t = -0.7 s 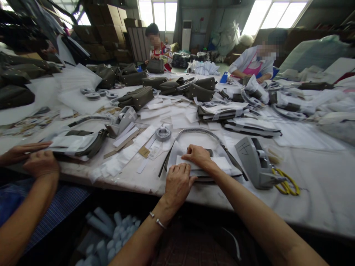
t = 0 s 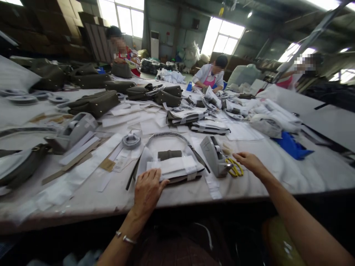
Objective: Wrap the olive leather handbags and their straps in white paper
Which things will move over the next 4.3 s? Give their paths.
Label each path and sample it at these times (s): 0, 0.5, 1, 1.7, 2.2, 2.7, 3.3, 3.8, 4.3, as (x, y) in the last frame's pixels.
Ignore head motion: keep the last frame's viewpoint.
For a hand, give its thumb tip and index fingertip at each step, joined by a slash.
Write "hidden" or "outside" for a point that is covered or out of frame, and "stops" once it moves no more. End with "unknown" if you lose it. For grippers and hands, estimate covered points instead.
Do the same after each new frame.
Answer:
olive handbag in white wrapping: (169, 163) (173, 163) (173, 164) (169, 165) (171, 166) (170, 164) (169, 166) (169, 180) (168, 181)
white wrapping paper strip: (153, 166) (156, 165) (156, 165) (152, 167) (151, 167) (150, 164) (152, 166) (152, 182) (153, 189)
piece of clear tape: hidden hidden (235, 170) (183, 170) (152, 165) (154, 154) (156, 162) hidden hidden
left hand: (167, 178)/(163, 171) (166, 178)/(161, 170) (166, 177)/(161, 170) (169, 181)/(162, 172) (169, 181)/(161, 171) (169, 181)/(161, 170) (167, 179)/(161, 171) (164, 199)/(160, 187) (124, 176)/(128, 171)
right hand: (233, 155)/(235, 159) (225, 157)/(226, 159) (236, 170)/(237, 174) (184, 170)/(187, 174) (156, 166)/(157, 163) (156, 153)/(154, 146) (154, 154)/(158, 160) (149, 174)/(155, 170) (149, 173)/(153, 170)

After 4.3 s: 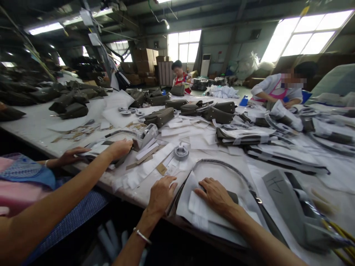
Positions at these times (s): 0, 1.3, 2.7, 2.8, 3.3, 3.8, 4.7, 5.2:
olive handbag in white wrapping: (217, 208) (226, 206) (218, 212) stops
coiled wrapped strap: (181, 152) (210, 169) (215, 167) (213, 168) (216, 166) stops
brown hang tag with string: (161, 169) (161, 169) hidden hidden (176, 185) (179, 196) (180, 196) (187, 209)
left hand: (175, 183)/(177, 179) (205, 166)/(210, 165) (164, 172)/(168, 175) (166, 170)/(168, 172) (178, 167)/(175, 168) (178, 171)/(178, 170) (169, 173)/(172, 175) (193, 190)/(197, 183)
right hand: (195, 189)/(199, 188) (196, 188)/(200, 186) (212, 165)/(211, 163) (207, 168)/(206, 167) (181, 194)/(176, 184) (179, 196)/(179, 193) (184, 191)/(186, 196) (195, 190)/(199, 198)

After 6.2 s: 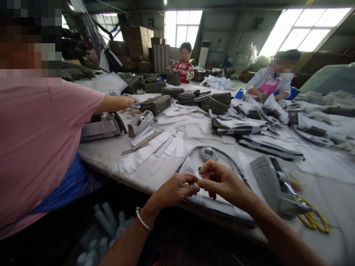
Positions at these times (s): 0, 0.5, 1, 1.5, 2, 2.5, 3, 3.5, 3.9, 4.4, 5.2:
olive handbag in white wrapping: (213, 191) (213, 191) (210, 185) (206, 185) (206, 183) (206, 183) (206, 183) (208, 185) stops
brown hang tag with string: (195, 185) (196, 183) (200, 162) (203, 166) (201, 165) (195, 161) (194, 158) (194, 159) (199, 158) (193, 149) (189, 156)
left hand: (203, 190)/(201, 192) (205, 175)/(206, 184) (186, 152)/(190, 152) (189, 152)/(193, 150) (185, 150)/(186, 151) (186, 146)/(184, 148) (190, 151)/(193, 151) (189, 151)/(192, 151) (191, 153)/(194, 152) (191, 150)/(191, 154) (184, 142)/(184, 143)
right hand: (199, 182)/(203, 179) (220, 166)/(221, 176) (194, 153)/(197, 156) (190, 156)/(189, 154) (190, 159)/(190, 156) (196, 160)/(199, 161) (194, 156)/(196, 153) (192, 163)/(191, 157) (200, 157)/(200, 154) (192, 149)/(194, 149) (186, 153)/(187, 153)

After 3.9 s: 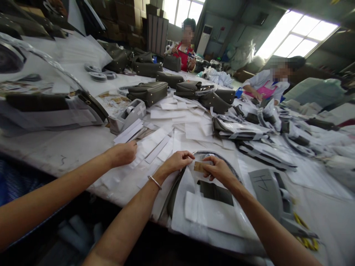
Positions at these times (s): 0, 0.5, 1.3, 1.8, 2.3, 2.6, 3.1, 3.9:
coiled wrapped strap: (210, 160) (210, 160) (210, 160) (210, 160) (210, 160) (210, 160) (212, 164) (204, 165)
brown hang tag with string: (200, 168) (195, 158) (189, 165) (188, 164) (188, 158) (182, 154) (180, 157) hidden
left hand: (192, 161)/(194, 159) (192, 159)/(192, 163) (184, 147)/(184, 147) (185, 151)/(184, 150) (186, 159)/(183, 159) (181, 150)/(177, 151) (183, 149)/(180, 150) (186, 167)/(188, 165)
right hand: (201, 167)/(201, 162) (196, 160)/(196, 158) (187, 163)/(186, 161) (186, 160)/(189, 161) (188, 154)/(188, 158) (189, 159)/(189, 160) (213, 158)/(209, 153) (204, 160)/(200, 156)

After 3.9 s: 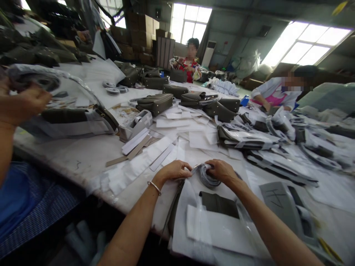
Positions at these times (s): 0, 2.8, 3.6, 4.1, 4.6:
coiled wrapped strap: (210, 175) (213, 184) stops
white and brown cardboard strip: hidden hidden (160, 157) (179, 161) (209, 193)
left hand: (190, 176)/(192, 174) (155, 169)/(154, 166) (154, 168)/(153, 165) (171, 184)/(171, 182) (203, 225)/(200, 216)
right hand: (209, 169)/(205, 165) outside/(250, 246) (190, 242)/(182, 236) (193, 205)/(190, 184) (202, 213)/(198, 196)

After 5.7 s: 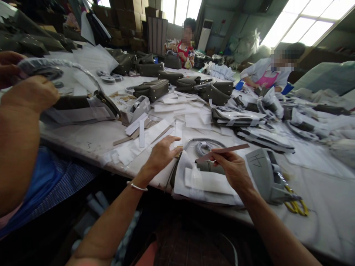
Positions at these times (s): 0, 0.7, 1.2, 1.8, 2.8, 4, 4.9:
white and brown cardboard strip: (223, 151) (232, 149) (216, 150) (217, 148) (210, 148) (197, 132) (200, 137)
left hand: (180, 148)/(180, 140) (204, 143)/(203, 143) (203, 145)/(201, 140) (202, 144)/(200, 142) (201, 140)/(202, 138) unknown
right hand: (213, 154)/(212, 152) (233, 145)/(227, 148) (220, 153)/(220, 153) (223, 147)/(225, 147) (209, 148)/(206, 151) (204, 144)/(201, 146) (203, 141)/(202, 142)

